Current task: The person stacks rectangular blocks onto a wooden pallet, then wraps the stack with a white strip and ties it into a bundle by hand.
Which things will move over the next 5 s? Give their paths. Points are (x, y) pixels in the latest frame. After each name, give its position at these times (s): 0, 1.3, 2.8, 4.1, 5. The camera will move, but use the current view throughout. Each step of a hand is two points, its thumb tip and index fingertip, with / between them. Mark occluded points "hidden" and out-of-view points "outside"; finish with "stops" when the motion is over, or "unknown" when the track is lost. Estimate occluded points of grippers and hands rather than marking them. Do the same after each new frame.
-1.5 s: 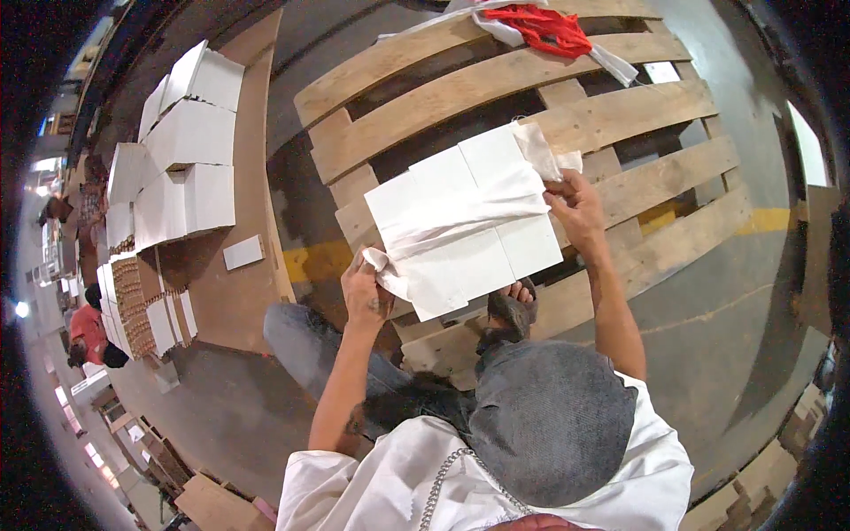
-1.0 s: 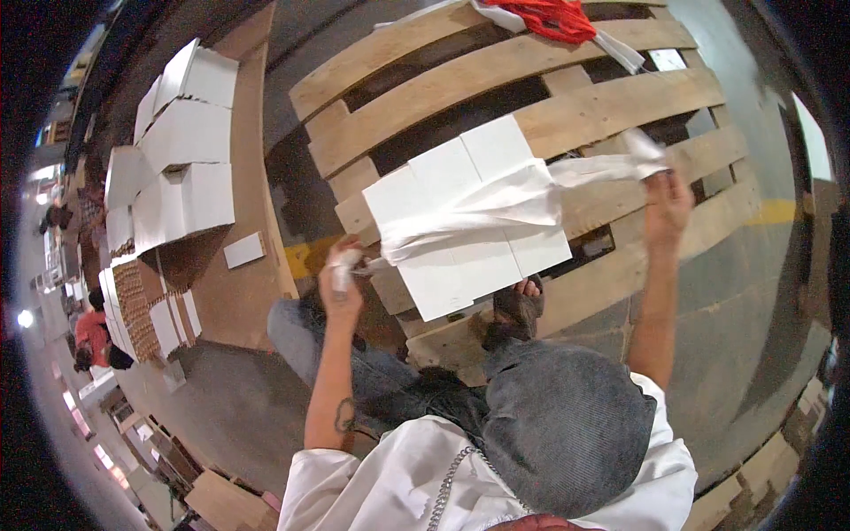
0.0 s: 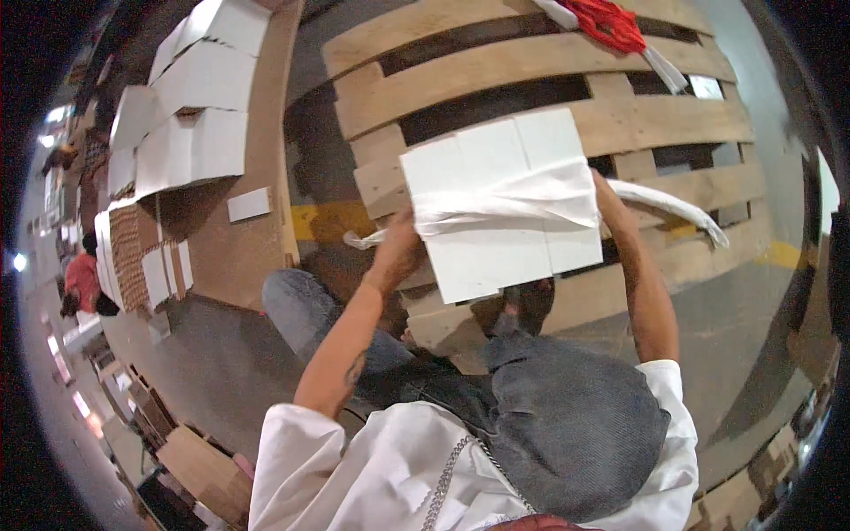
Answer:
stack of white cardboard pieces: (502, 207) (503, 206) (498, 204) (511, 217) (519, 209)
white cloth strip: (505, 200) (508, 212) (502, 205) (516, 225) (497, 214)
left hand: (403, 212)/(409, 199) (394, 237)/(396, 249) (406, 239)/(404, 245) (441, 261)/(425, 247) (423, 187)/(422, 156)
right hand: (566, 190)/(566, 179) (593, 221)/(588, 223) (591, 247)/(586, 223) (590, 245)/(594, 248) (603, 235)/(593, 215)

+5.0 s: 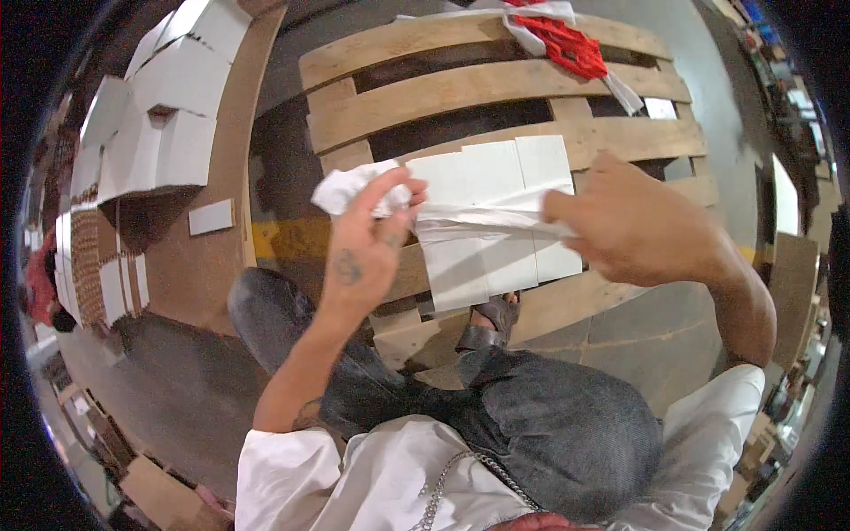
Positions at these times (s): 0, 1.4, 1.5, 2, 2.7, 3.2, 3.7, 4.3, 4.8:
white cloth strip: (478, 220) (427, 219) (428, 226) (424, 204) (433, 219) (405, 236) (408, 236) (393, 211) (383, 210)
left hand: (407, 195)/(404, 167) (431, 238)/(425, 223) (426, 238)/(422, 213) (440, 232)/(426, 202) (426, 228)/(415, 200) (343, 214)/(379, 226) (346, 219)/(355, 238) (352, 211)/(355, 229) (352, 217)/(363, 239)
right hand: (576, 235)/(566, 219) (420, 199)/(429, 195) (420, 218)/(425, 211) (420, 209)/(450, 208) (408, 228)/(438, 226) (414, 224)/(430, 222) (458, 250)/(417, 245) (388, 264)/(395, 273) (384, 205)/(409, 236)

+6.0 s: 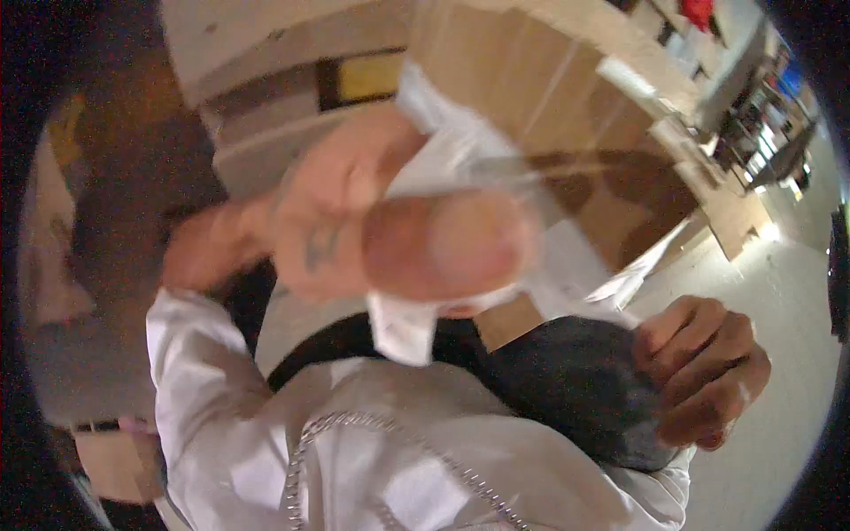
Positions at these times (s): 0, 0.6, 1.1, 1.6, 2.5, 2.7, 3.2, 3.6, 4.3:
white cloth strip: (491, 179) (527, 266) (537, 218) (410, 211) (517, 198) (514, 209) (562, 336) (533, 213) (525, 244)
left hand: (438, 91)/(392, 228) outside (601, 323)/(671, 283) (609, 267)/(634, 221) (592, 266)/(621, 219) (597, 272)/(631, 231) (553, 343)/(605, 355) (529, 272)/(522, 215) (498, 272)/(535, 297)
right hand: (689, 461)/(656, 417) (565, 371)/(574, 362) (698, 483)/(706, 446) (484, 243)/(448, 230) (566, 300)/(589, 278) (553, 267)/(589, 271) (584, 289)/(554, 256) (566, 291)/(567, 260) (555, 294)/(579, 283)

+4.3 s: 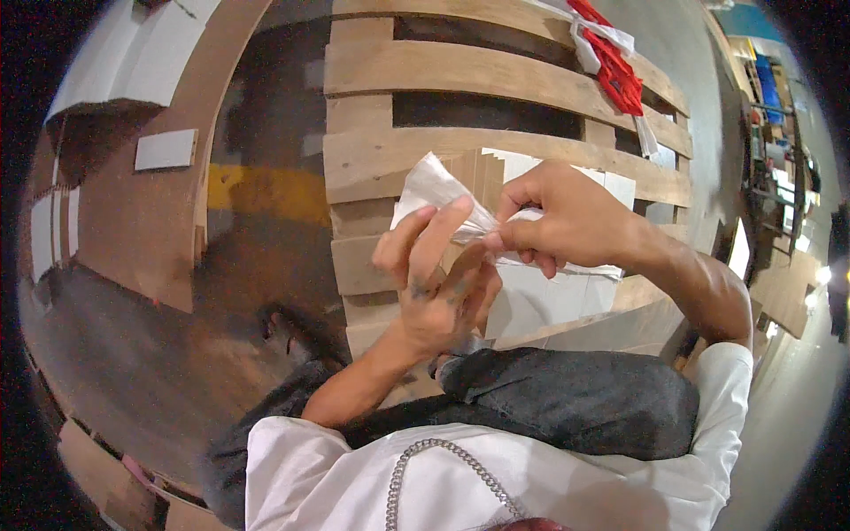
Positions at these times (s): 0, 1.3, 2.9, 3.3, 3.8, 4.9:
white cloth strip: (471, 219) (485, 232) (492, 241) (491, 244) (498, 239) (475, 226)
left hand: (479, 262)/(480, 238) (486, 246)/(471, 235) (503, 268)/(494, 271) (512, 273)/(494, 261) (491, 272)/(481, 277) (512, 271)/(509, 252)
right hand: (495, 242)/(519, 247) (510, 239)/(511, 239) (517, 262)/(507, 240) (520, 247)/(509, 250) (523, 216)/(503, 190) (517, 246)/(534, 265)

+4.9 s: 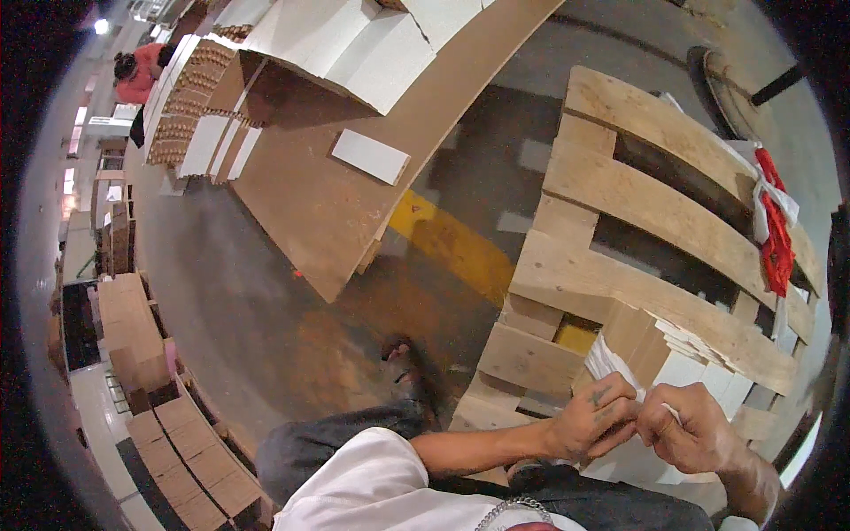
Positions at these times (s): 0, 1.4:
white cloth strip: (627, 382) (659, 419)
left hand: (631, 425)/(638, 412) (393, 145)/(373, 150)
right hand: (649, 415)/(651, 434) (703, 465)/(721, 447)

